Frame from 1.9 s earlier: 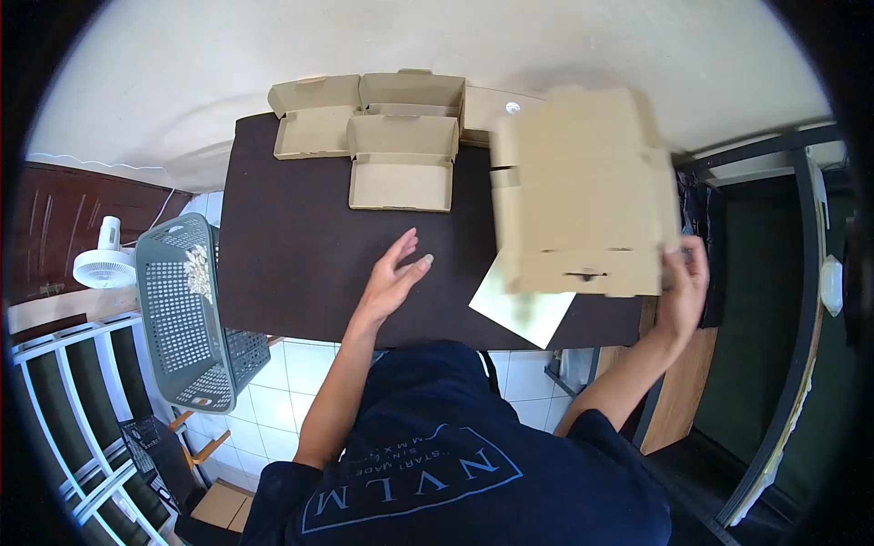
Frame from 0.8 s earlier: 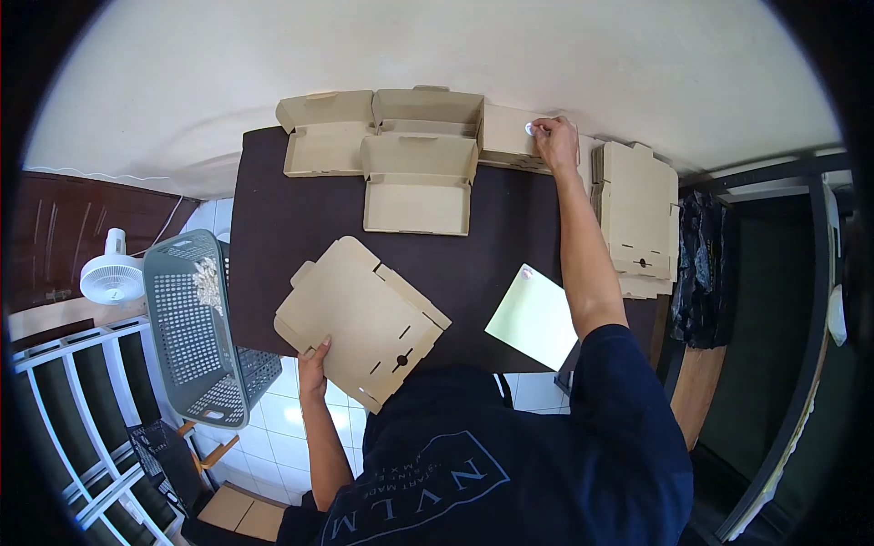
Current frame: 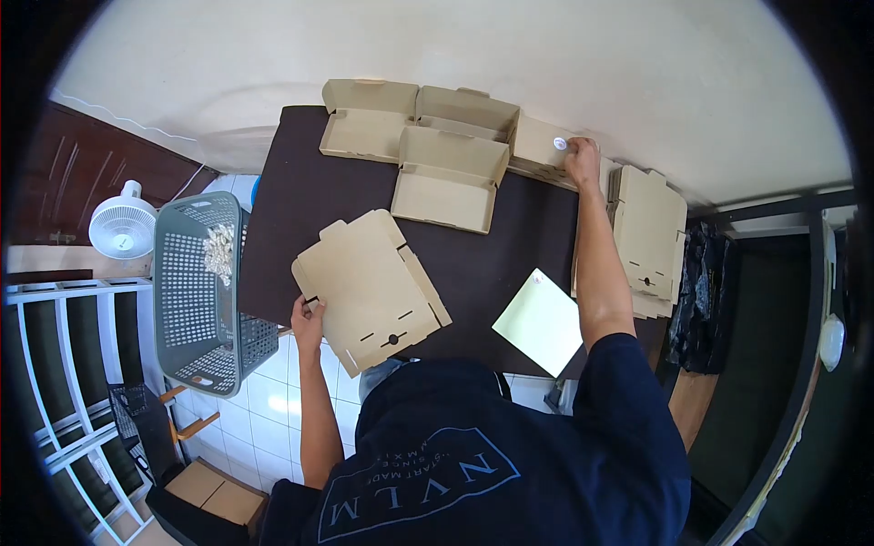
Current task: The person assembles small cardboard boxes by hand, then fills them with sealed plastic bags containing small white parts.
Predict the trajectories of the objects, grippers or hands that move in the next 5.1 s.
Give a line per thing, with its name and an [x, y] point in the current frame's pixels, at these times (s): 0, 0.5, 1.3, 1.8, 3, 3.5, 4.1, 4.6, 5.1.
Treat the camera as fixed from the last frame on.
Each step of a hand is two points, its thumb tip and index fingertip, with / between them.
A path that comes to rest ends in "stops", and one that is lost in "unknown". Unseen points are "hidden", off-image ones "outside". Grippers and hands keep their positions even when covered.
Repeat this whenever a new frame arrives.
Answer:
left hand: [323, 301]/[310, 292] [325, 326]/[304, 316] [331, 334]/[312, 323] [333, 361]/[330, 340] [347, 349]/[346, 340] [344, 342]/[328, 328] [398, 287]/[387, 264] [400, 287]/[383, 260] [405, 292]/[384, 259]
right hand: [574, 152]/[567, 141] [571, 155]/[565, 148] [570, 155]/[568, 148] [502, 228]/[496, 217] [433, 295]/[433, 273] [412, 307]/[405, 290] [399, 259]/[413, 261] [417, 286]/[434, 285] [400, 261]/[413, 263]

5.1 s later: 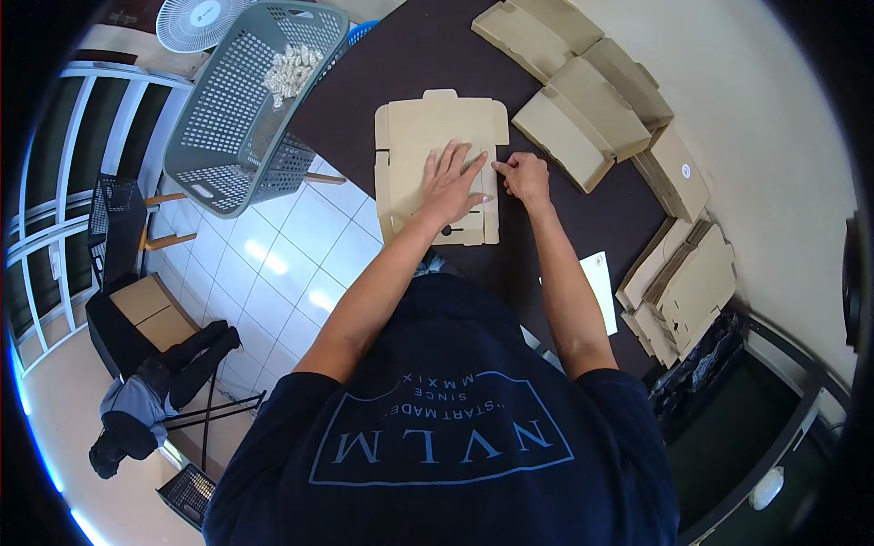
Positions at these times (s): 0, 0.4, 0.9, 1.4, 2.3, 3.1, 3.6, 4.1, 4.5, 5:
left hand: [486, 197]/[487, 154] [485, 196]/[485, 155] [469, 185]/[475, 162] [503, 182]/[512, 166] [430, 188]/[437, 163] [378, 232]/[379, 217] [388, 208]/[387, 214] [366, 175]/[362, 176] [372, 174]/[370, 158] [370, 184]/[382, 172]
right hand: [496, 166]/[506, 176] [504, 210]/[515, 215] [500, 194]/[514, 181] [514, 197]/[525, 188] [505, 214]/[514, 197] [505, 218]/[508, 215] stops

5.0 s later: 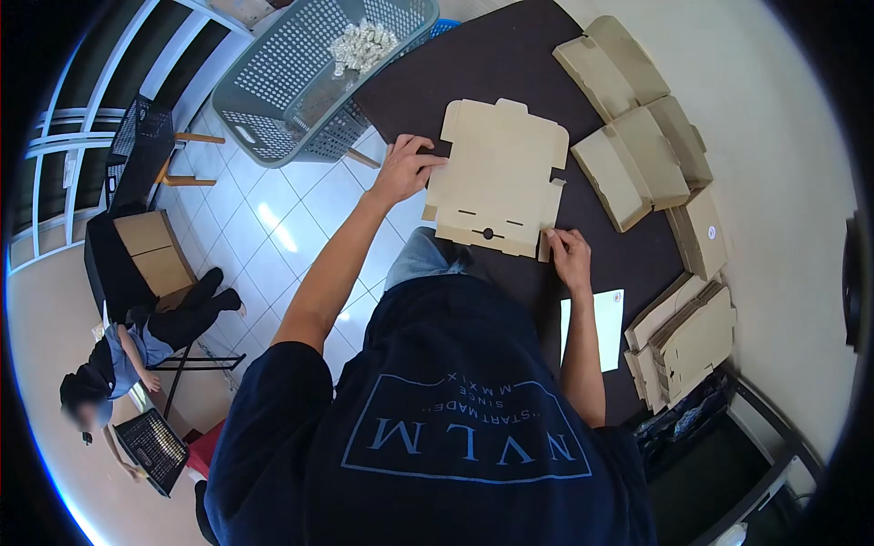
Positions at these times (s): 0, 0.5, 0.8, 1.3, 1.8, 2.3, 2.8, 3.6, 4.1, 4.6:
left hand: [428, 170]/[443, 163] [453, 196]/[455, 176] [463, 242]/[456, 224] [462, 227]/[446, 200] [450, 228]/[451, 203] [467, 207]/[461, 184] [483, 214]/[474, 177] [483, 220]/[472, 180] [457, 212]/[456, 177] [445, 207]/[452, 179]
right hand: [550, 232]/[551, 229] [510, 250]/[524, 235] [513, 247]/[518, 238] [517, 240]/[543, 215] [529, 247]/[541, 231] [530, 217]/[543, 201] [505, 218]/[527, 190] [509, 222]/[531, 189] [531, 228]/[545, 197] [547, 217]/[555, 197]

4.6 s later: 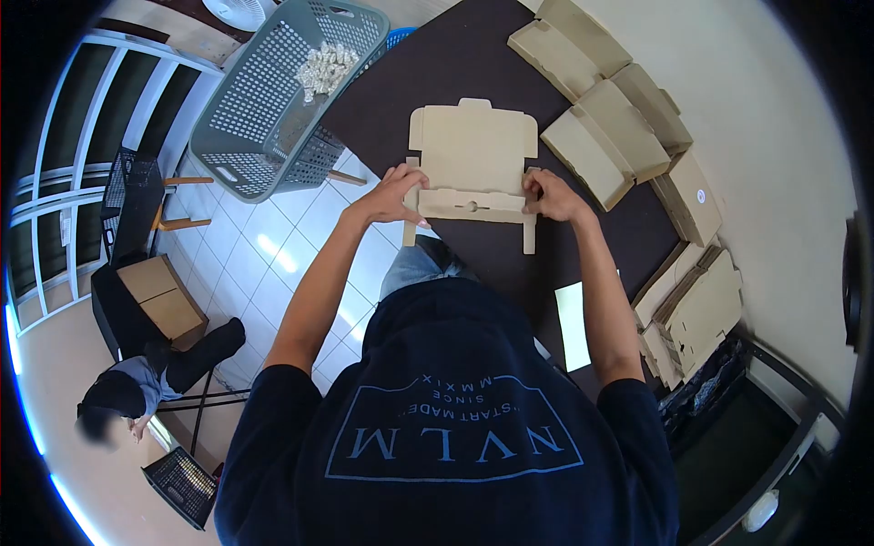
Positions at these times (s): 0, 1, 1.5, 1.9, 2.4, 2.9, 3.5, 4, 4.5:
brown die-cut cardboard box blank: [472, 165] [476, 174] [478, 196] [478, 207] [477, 206] [475, 207] [475, 207] [476, 199] [478, 200]
left hand: [421, 216]/[424, 187] [432, 161]/[417, 152] [421, 186]/[428, 166] [414, 195]/[426, 187] [455, 207]/[453, 177] [462, 213]/[461, 179] [466, 212]/[461, 178] [470, 183]/[472, 153] [461, 186]/[455, 155]
right hand: [526, 209]/[531, 188] [532, 152]/[535, 150] [556, 168]/[545, 169] [533, 193]/[540, 183] [458, 202]/[470, 174] [468, 208]/[483, 174] [480, 208]/[495, 173] [476, 189]/[481, 158] [492, 192]/[508, 157]

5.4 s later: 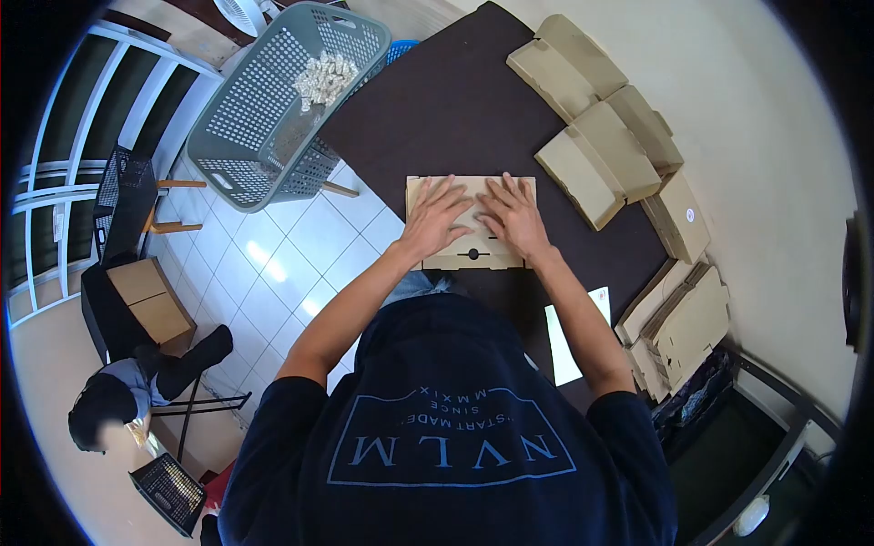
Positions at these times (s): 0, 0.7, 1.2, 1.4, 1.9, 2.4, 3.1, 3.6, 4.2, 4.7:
brown die-cut cardboard box blank: [471, 218] [465, 209] [456, 190] [451, 187] stops
left hand: [470, 233]/[473, 201] [475, 157]/[475, 154] [478, 259]/[475, 213] [450, 236]/[447, 201] [473, 149]/[469, 134] [473, 156]/[480, 138] [477, 171]/[480, 145] [479, 177]/[481, 145] [475, 257]/[472, 238] [479, 238]/[467, 225]
right hand: [482, 223]/[481, 193] [495, 159]/[496, 161] [528, 186]/[527, 194] [524, 204]/[518, 213] [510, 167]/[518, 154] [518, 158]/[515, 144] [483, 163]/[501, 141] [496, 172]/[507, 146] [496, 252]/[495, 236] [496, 229]/[502, 219]

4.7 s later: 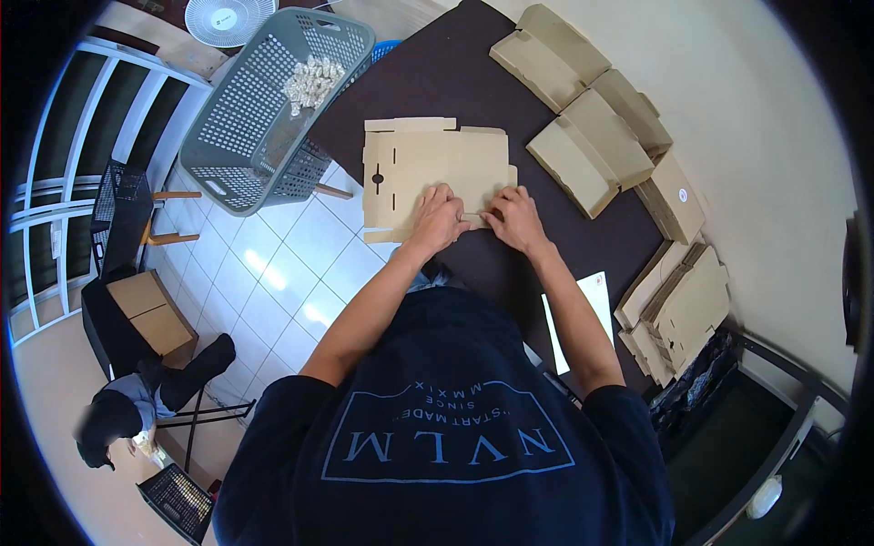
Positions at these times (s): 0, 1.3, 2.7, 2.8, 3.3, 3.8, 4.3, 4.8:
brown die-cut cardboard box blank: [438, 177] [418, 177] [432, 182] [433, 181] [436, 178] stops
left hand: [471, 228]/[458, 216] [395, 231]/[394, 226] [373, 221]/[379, 215] [378, 219]/[384, 214] [392, 223]/[393, 216] [408, 224]/[401, 230] [401, 215]/[387, 201] [410, 230]/[418, 226]
right hand: [487, 218]/[493, 208] [496, 175]/[499, 163] [489, 226]/[486, 224] [485, 227]/[484, 225] [479, 228]/[480, 224] [466, 239]/[477, 227] [470, 238]/[463, 230] [470, 230]/[465, 228]

